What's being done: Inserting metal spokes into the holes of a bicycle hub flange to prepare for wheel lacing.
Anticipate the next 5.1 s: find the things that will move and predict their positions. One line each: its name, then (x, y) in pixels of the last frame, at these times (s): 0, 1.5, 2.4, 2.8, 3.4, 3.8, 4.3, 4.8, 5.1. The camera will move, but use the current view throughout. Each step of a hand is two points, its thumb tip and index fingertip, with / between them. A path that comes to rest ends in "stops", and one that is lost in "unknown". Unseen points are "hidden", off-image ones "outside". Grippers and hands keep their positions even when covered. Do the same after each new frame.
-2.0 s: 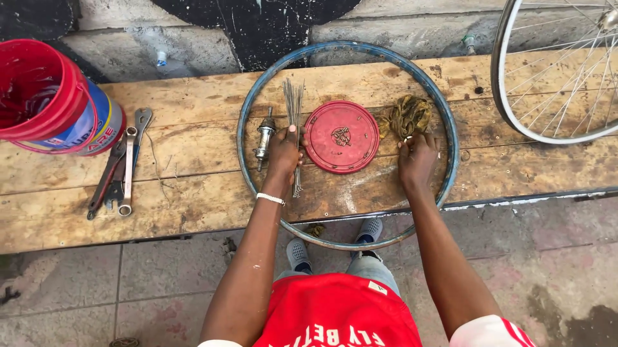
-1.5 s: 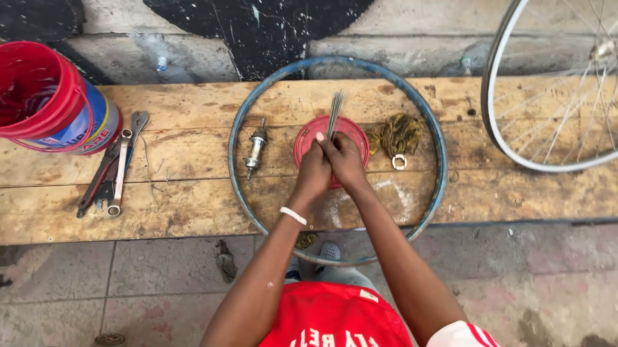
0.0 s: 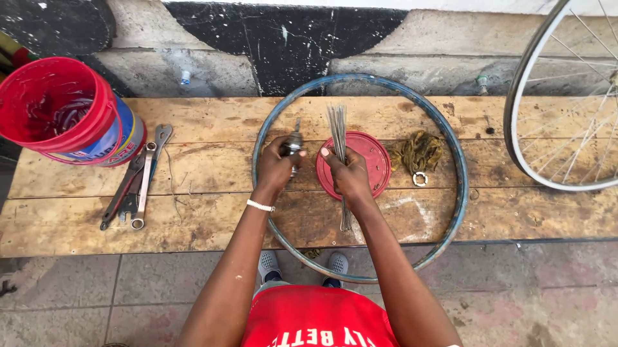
metal bicycle hub: (294, 147) (326, 155) (319, 128) (320, 125) (316, 117) (322, 118) (319, 109) (327, 107) (330, 106)
large bundle of metal spokes: (341, 164) (354, 176) (351, 141) (374, 139) (395, 132) (368, 122) (394, 116) (378, 110) (381, 105)
single metal spoke: hidden hidden hidden (343, 128) (344, 141) (350, 135) (347, 123) (359, 106) (358, 108)
left hand: (307, 154)/(297, 139) (343, 140)/(340, 142) (342, 121)/(332, 110) (346, 124)/(338, 111) (345, 119)/(337, 102) (354, 123)/(345, 105) (353, 114)/(344, 100) (360, 112)/(349, 98) (360, 108)/(347, 95)
right hand: (326, 153)/(326, 157) (334, 163)/(331, 158) (352, 145)/(341, 152) (376, 144)/(363, 150) (376, 130)/(380, 134) (348, 143)/(352, 141) (373, 117)/(372, 120) (347, 128)/(355, 122) (350, 119)/(359, 116)

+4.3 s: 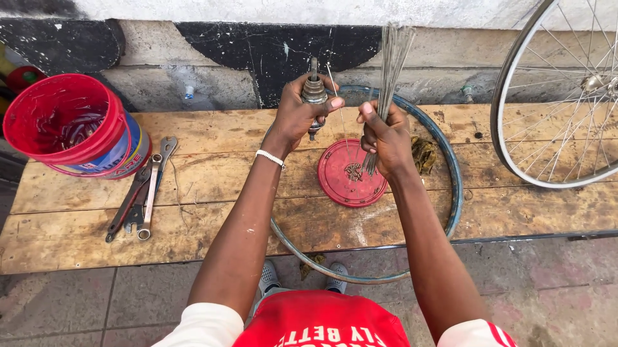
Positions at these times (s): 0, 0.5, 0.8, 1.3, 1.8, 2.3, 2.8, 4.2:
metal bicycle hub: (314, 97) (320, 96) (324, 95) (321, 95) (329, 102) (334, 105) (329, 96) (335, 73)
large bundle of metal spokes: (383, 102) (369, 97) (371, 92) (407, 69) (418, 70) (420, 73) (370, 74) (429, 30)
single metal spoke: (340, 111) (350, 95) (349, 96) (358, 91) (369, 85) (376, 84) (331, 127) (328, 132)
left hand: (345, 102)/(336, 89) (351, 100)/(340, 88) (351, 96)/(338, 85) (324, 94)/(336, 84) (333, 103)/(344, 94) (337, 108)/(349, 98) (333, 91)/(343, 82) (370, 59)/(357, 65)
right hand: (365, 104)/(363, 108) (340, 116)/(347, 110) (343, 107)/(351, 104) (377, 68)/(379, 66) (387, 68)/(390, 63) (391, 67)/(394, 64) (344, 91)/(351, 79) (404, 6)/(394, 23)

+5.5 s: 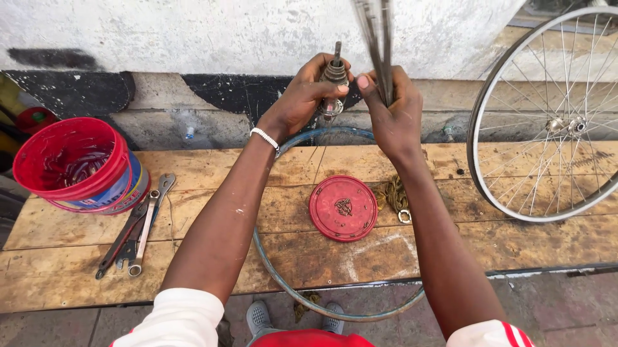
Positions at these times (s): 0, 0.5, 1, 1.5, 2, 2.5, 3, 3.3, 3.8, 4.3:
metal bicycle hub: (333, 87) (321, 82) (313, 83) (321, 89) (319, 98) (326, 97) (328, 86) (320, 89) (317, 105) (329, 117)
large bundle of metal spokes: (382, 72) (365, 81) (392, 68) (381, 60) (400, 51) (392, 56) (381, 66) (365, 76) (415, 62) (433, 51)
single metal spoke: hidden hidden (338, 67) (345, 98) (356, 76) (354, 82) hidden hidden hidden hidden
left hand: (347, 90)/(348, 69) (349, 70)/(343, 70) (341, 67)/(334, 70) (336, 48)/(346, 71) (342, 63)/(341, 86) (344, 60)/(347, 83) (336, 80)/(341, 66) (339, 63)/(341, 62) (340, 71)/(334, 91) (358, 89)/(344, 108)
right hand: (360, 78)/(366, 82) (352, 90)/(345, 99) (379, 75)/(373, 81) (358, 68)/(352, 81) (376, 44)/(366, 60) (367, 53)/(359, 68) (358, 61)/(366, 73) (354, 78)/(345, 90) (415, 47)/(396, 49) (453, 21)/(431, 28)

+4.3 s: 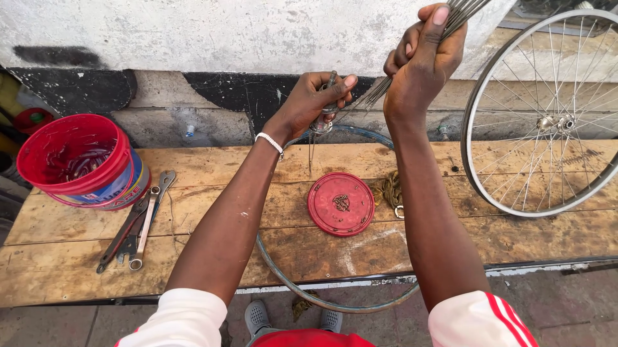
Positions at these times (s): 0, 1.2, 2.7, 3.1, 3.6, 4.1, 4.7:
metal bicycle hub: (327, 108) (327, 110) (319, 112) (317, 115) (316, 112) (324, 90) (316, 80)
large bundle of metal spokes: (425, 43) (400, 56) (413, 56) (404, 78) (415, 64) (397, 50) (382, 57)
single metal spoke: hidden hidden (372, 77) (366, 71) (351, 74) (362, 66) hidden
left hand: (355, 81)/(341, 100) (356, 113)/(354, 110) (347, 107)/(341, 105) (341, 107)/(345, 101) (339, 99)/(340, 93) (349, 70)/(345, 83) (335, 77)/(333, 64)
right hand: (443, 15)/(422, 22) (401, 33)/(394, 46) (399, 54)/(398, 72) (412, 57)/(384, 74) (401, 47)/(392, 63) (378, 22)/(371, 35) (362, 37)/(356, 53)

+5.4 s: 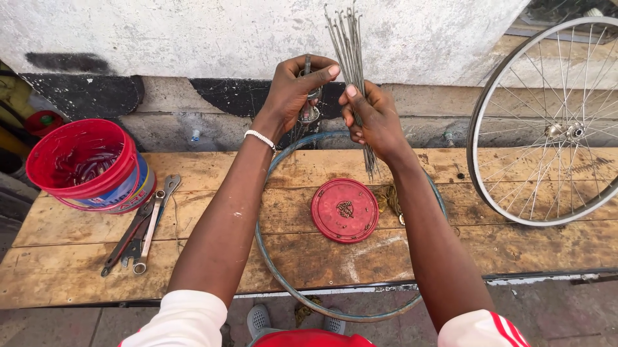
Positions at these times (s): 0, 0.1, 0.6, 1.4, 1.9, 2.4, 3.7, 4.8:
metal bicycle hub: (309, 96) (309, 96) (304, 97) (291, 109) (293, 111) (291, 103) (279, 111) (287, 89)
large bundle of metal spokes: (356, 89) (353, 93) (344, 155) (296, 202) (295, 204) (300, 208) stops
small bunch of metal spokes: hidden hidden hidden hidden hidden (312, 176) (295, 174) (344, 157)
left hand: (337, 71)/(334, 69) (339, 71)/(334, 74) (331, 72)/(322, 67) (316, 87)/(311, 86) (319, 88)/(313, 87) (316, 78)/(312, 77) (306, 82)/(299, 89) (302, 49)/(293, 75)
right hand: (348, 88)/(342, 103) (345, 92)/(339, 107) (341, 145)/(333, 151) (303, 201)/(301, 206) (304, 197)/(301, 205) (317, 188)/(308, 191) (293, 180)/(295, 165) (352, 168)/(352, 174)

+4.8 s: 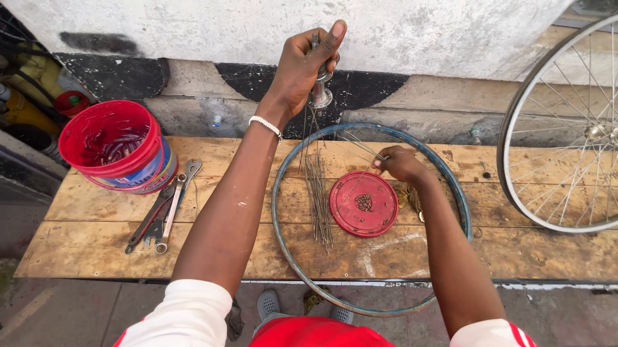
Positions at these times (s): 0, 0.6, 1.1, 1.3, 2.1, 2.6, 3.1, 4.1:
metal bicycle hub: (320, 77) (360, 92) (367, 97) (368, 97) (374, 100) (370, 102) (364, 97) (363, 114)
small bunch of metal spokes: (367, 150) (438, 79) (439, 71) (437, 70) (437, 73) (419, 78) (398, 81) (432, 66)
left hand: (339, 34)/(327, 62) (384, 47)/(374, 80) (388, 61)/(386, 80) (385, 56)/(388, 80) (395, 58)/(395, 81) (385, 53)/(396, 80) (403, 71)/(404, 79) (393, 75)/(413, 76)
right hand: (374, 161)/(374, 168) (417, 78)/(412, 77) (419, 62)/(416, 62) (415, 65)/(411, 66) (416, 67)/(410, 68) (422, 71)/(398, 77) (398, 89)/(388, 91) (414, 72)/(400, 88)

